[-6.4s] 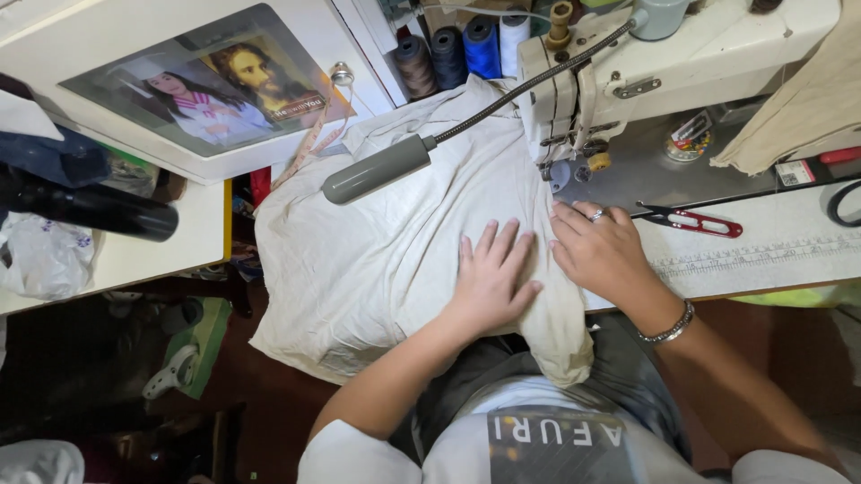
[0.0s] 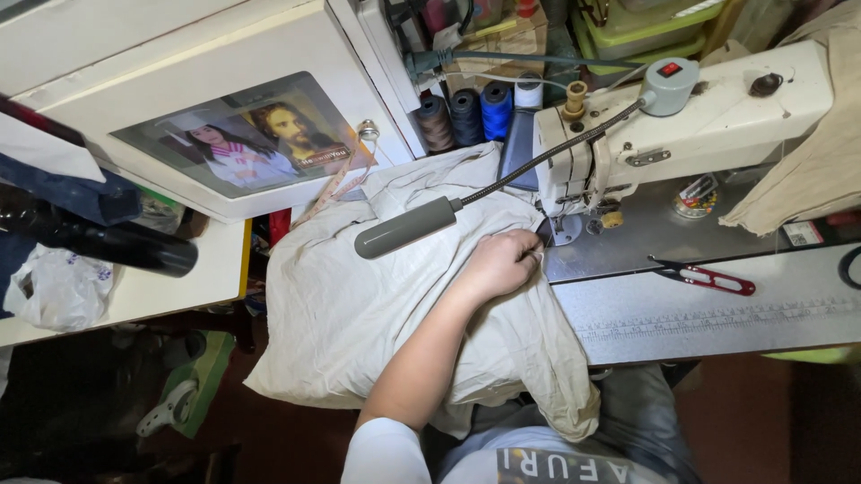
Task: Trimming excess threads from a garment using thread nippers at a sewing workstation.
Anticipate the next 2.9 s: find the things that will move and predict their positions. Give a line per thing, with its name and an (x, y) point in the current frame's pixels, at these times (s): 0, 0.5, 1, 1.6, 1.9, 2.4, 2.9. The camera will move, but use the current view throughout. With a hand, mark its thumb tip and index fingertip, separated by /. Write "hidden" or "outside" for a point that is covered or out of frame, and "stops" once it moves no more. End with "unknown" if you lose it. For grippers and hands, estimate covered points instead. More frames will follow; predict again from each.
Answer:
red thread nippers: (706, 278) (706, 278) (706, 278) (638, 273) (561, 260) (561, 255) (645, 253)
left hand: (539, 255)/(536, 257) (544, 260)/(540, 262) (537, 270)/(536, 265) (535, 264)/(554, 252) (541, 266)/(554, 248) (537, 263)/(542, 236) (509, 230)/(504, 212)

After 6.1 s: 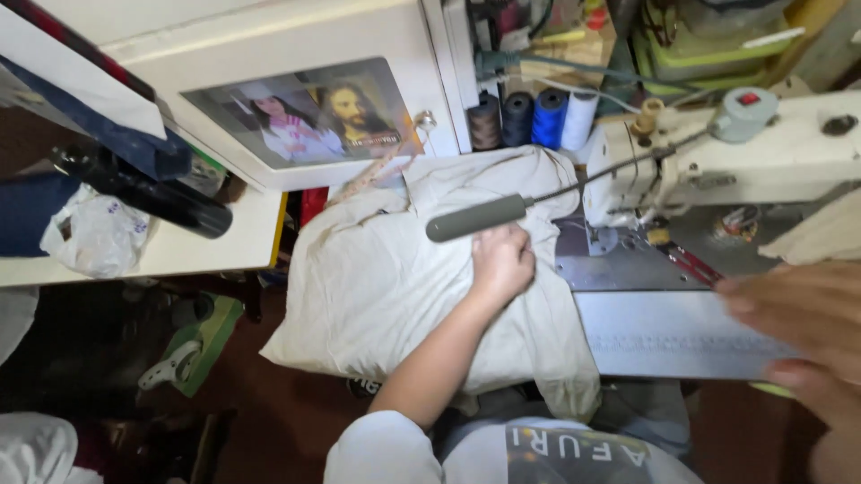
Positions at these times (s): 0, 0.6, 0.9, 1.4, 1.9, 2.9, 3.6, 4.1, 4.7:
cream fabric garment: (424, 276) (433, 283) (433, 277) (435, 276) (436, 274) (463, 280) (451, 278) (451, 273) (439, 288)
red thread nippers: (693, 265) (677, 250) (680, 250) (568, 242) (573, 245) hidden hidden (725, 285) (760, 302)
left hand: (525, 252)/(523, 250) (568, 262)/(557, 242) (558, 240)/(558, 241) (544, 210)/(539, 206) (552, 216)/(549, 216) (569, 235)/(570, 237) (527, 222)/(543, 212) (554, 250)/(544, 236) (568, 259)/(559, 255)
right hand: (783, 366)/(736, 302) (683, 260)/(682, 240) (706, 265)/(690, 238) (567, 248)/(579, 232) (577, 251)/(585, 238) outside outside (723, 292)/(740, 273) (554, 341)/(540, 312)

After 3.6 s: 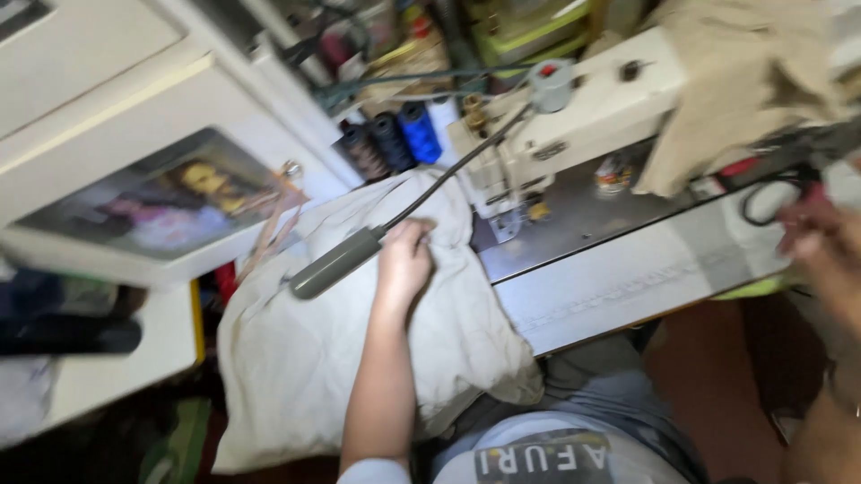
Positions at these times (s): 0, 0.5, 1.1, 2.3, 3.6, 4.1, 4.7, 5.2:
cream fabric garment: (366, 323) (364, 318) (351, 340) (372, 349) (360, 333) (355, 329) (361, 328) (363, 329)
red thread nippers: hidden (620, 238) (654, 241) stops
left hand: (422, 242)/(433, 228) (453, 262)/(441, 251) (462, 269)/(453, 268) (358, 296)/(358, 297) (423, 289)/(410, 238) (414, 279)/(391, 281) (418, 280)/(416, 262) (424, 268)/(421, 258)
right hand: (805, 239)/(785, 219) (614, 249)/(621, 227) (478, 351)/(459, 326) (470, 302)/(461, 291) (445, 279)/(448, 281) (425, 286)/(423, 273) (425, 274)/(426, 272) (423, 281)/(419, 267)

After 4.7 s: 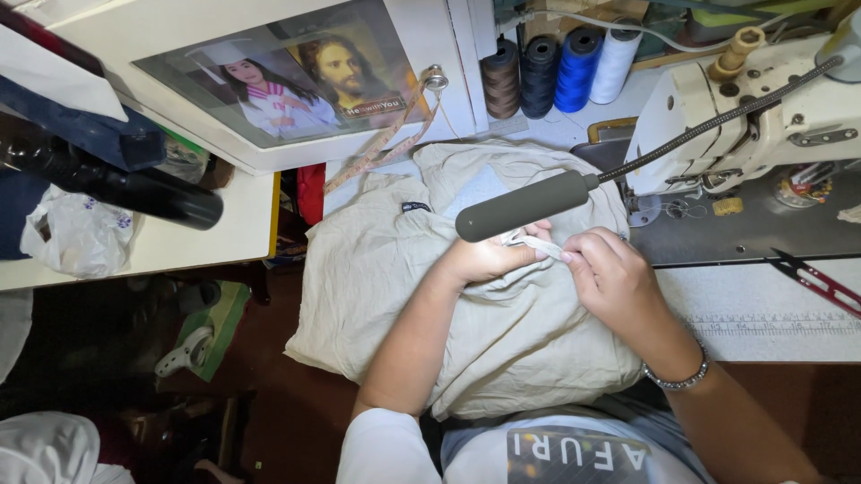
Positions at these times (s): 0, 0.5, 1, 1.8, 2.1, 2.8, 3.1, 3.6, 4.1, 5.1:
red thread nippers: (821, 282) (821, 282) (821, 282) (821, 282) (821, 282) (805, 279) (801, 272) (616, 261) (604, 306) (567, 258)
left hand: (545, 254)/(548, 233) (553, 241)/(551, 229) (538, 230)/(527, 194) (521, 226)/(511, 189) (506, 225)/(498, 206) (497, 222)/(499, 216) (496, 219)/(501, 212) (487, 219)/(498, 201) (502, 251)/(499, 216) (516, 245)/(518, 201)
right hand: (562, 251)/(562, 249) (557, 258)/(558, 241) (575, 248)/(575, 248) (602, 266)/(601, 268) (604, 277)/(604, 277) (795, 291)/(812, 267) (807, 289)/(811, 272) (586, 283)/(591, 245) (619, 302)/(591, 301) (567, 266)/(561, 263)

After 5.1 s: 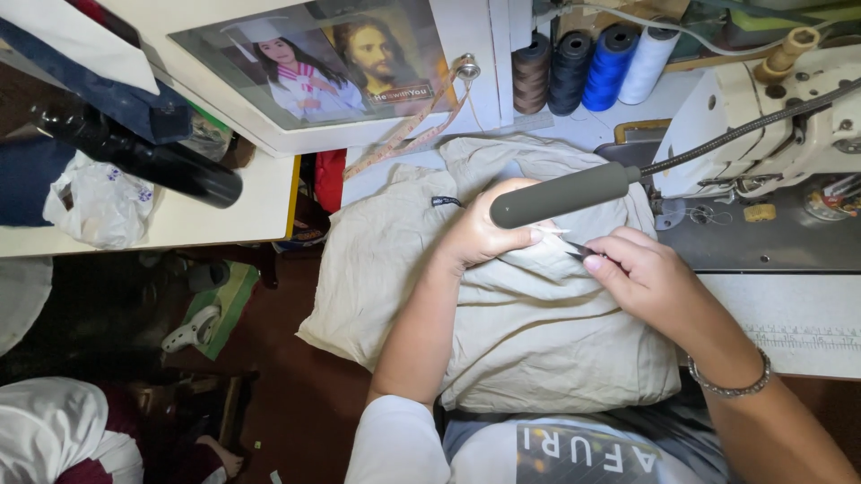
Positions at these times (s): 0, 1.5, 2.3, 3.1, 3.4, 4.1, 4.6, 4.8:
red thread nippers: (589, 254) (574, 240) (575, 240) (570, 242) (574, 244) (571, 242) (573, 239) (574, 234)
right hand: (592, 261)/(584, 257) (567, 238)/(575, 247) (567, 239)/(570, 238) (566, 235)/(583, 256) (567, 241)/(572, 246) (562, 237)/(575, 250) (565, 232)/(584, 253) (569, 230)/(589, 251)

